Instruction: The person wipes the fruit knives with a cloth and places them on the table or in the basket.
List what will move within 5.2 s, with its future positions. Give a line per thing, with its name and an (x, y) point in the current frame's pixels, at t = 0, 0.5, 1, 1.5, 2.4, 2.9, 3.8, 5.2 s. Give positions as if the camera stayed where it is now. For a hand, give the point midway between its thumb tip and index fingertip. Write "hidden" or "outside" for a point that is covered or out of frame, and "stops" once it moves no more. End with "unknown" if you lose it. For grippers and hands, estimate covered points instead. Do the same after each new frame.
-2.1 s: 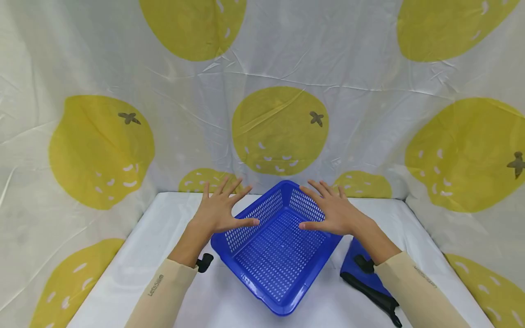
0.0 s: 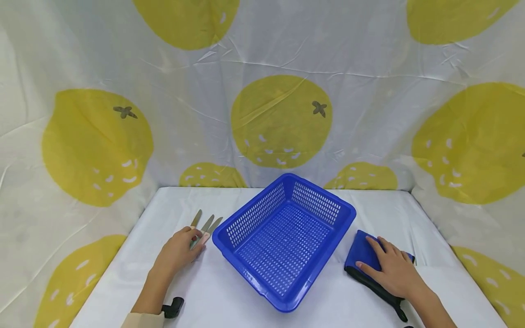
pink-handled fruit knife: (208, 234) (207, 233) (211, 234) (211, 235) (207, 213) (224, 218) (259, 215) (262, 214)
blue cloth with black trim: (376, 263) (376, 262) (375, 263) (375, 262) (370, 258) (364, 250) (329, 221) (284, 215)
left hand: (196, 243) (199, 246) (203, 244) (204, 237) (197, 218) (217, 219) (253, 217) (262, 218)
right hand: (358, 252) (352, 256) (349, 255) (350, 255) (349, 257) (349, 248) (317, 223) (271, 228)

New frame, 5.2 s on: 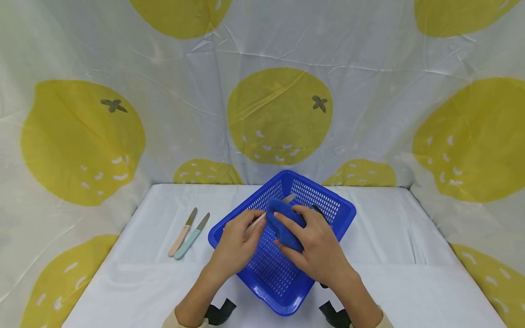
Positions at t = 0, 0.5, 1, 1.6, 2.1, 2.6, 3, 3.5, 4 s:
blue cloth with black trim: (289, 223) (294, 217) (311, 207) (295, 219) (294, 219) (309, 207) (288, 222) (299, 215) (314, 206)
right hand: (271, 230) (280, 222) (294, 212) (279, 225) (279, 223) (294, 212) (274, 227) (284, 218) (299, 209)

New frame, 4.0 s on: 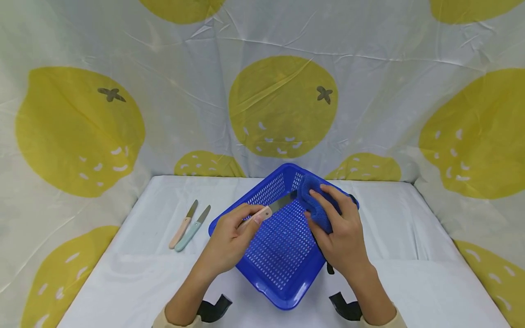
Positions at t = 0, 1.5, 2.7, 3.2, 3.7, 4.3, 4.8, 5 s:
blue cloth with black trim: (317, 202) (317, 203) (294, 217) (313, 206) (324, 202) (323, 204) (298, 217) (290, 222)
right hand: (302, 206) (302, 206) (278, 221) (297, 208) (310, 203) (307, 207) (284, 223) (276, 229)

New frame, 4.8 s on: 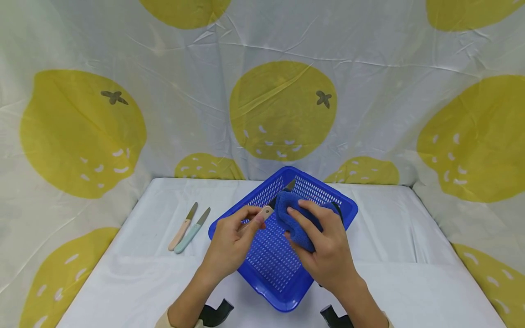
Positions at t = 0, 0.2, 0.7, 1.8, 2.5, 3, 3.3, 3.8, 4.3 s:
pink-handled fruit knife: (267, 210) (264, 215) (266, 220) (264, 221) (268, 221) (273, 222) (271, 217) (264, 218) (270, 215)
blue cloth with black trim: (298, 218) (290, 223) (293, 222) (290, 224) (295, 220) (311, 210) (320, 205) (291, 219) (296, 213)
left hand: (259, 217) (262, 220) (263, 225) (263, 224) (264, 226) (265, 228) (263, 223) (263, 219) (267, 217)
right hand: (283, 224) (275, 230) (278, 228) (277, 230) (281, 224) (296, 213) (304, 208) (276, 224) (281, 217)

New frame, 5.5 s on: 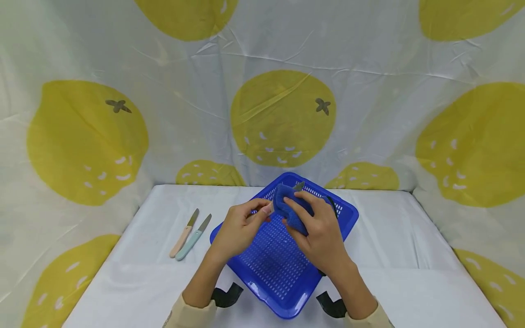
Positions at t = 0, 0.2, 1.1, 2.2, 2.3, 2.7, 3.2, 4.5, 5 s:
pink-handled fruit knife: (270, 208) (271, 207) (276, 202) (281, 205) (280, 204) (272, 199) (274, 202) (273, 227) (273, 227)
blue cloth with black trim: (296, 207) (300, 206) (317, 197) (309, 200) (312, 199) (331, 193) stops
left hand: (268, 209) (268, 210) (265, 209) (269, 213) (269, 213) (264, 208) (263, 208) (203, 194) (196, 217)
right hand: (281, 214) (284, 209) (303, 199) (295, 204) (299, 202) (319, 193) (323, 193) (317, 196) (318, 197)

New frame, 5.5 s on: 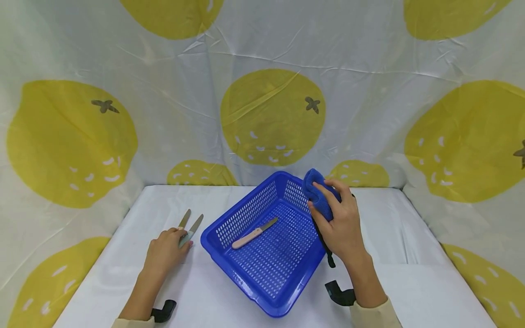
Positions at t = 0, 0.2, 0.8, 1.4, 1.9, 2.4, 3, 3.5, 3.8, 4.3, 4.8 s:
mint-handled fruit knife: (188, 236) (188, 236) (192, 227) (209, 195) (240, 184) (260, 192) (255, 204) (259, 199) (255, 197) (248, 198) (251, 201)
blue cloth with black trim: (320, 194) (319, 194) (315, 197) (317, 196) (315, 197) (306, 200) (285, 210) (298, 200) (314, 192) (283, 208) (285, 207)
left hand: (181, 239) (180, 241) (185, 231) (203, 200) (236, 194) (256, 204) (260, 212) stops
right hand: (307, 196) (307, 196) (301, 200) (303, 199) (302, 200) (292, 204) (271, 214) (284, 202) (300, 193) (270, 212) (271, 210)

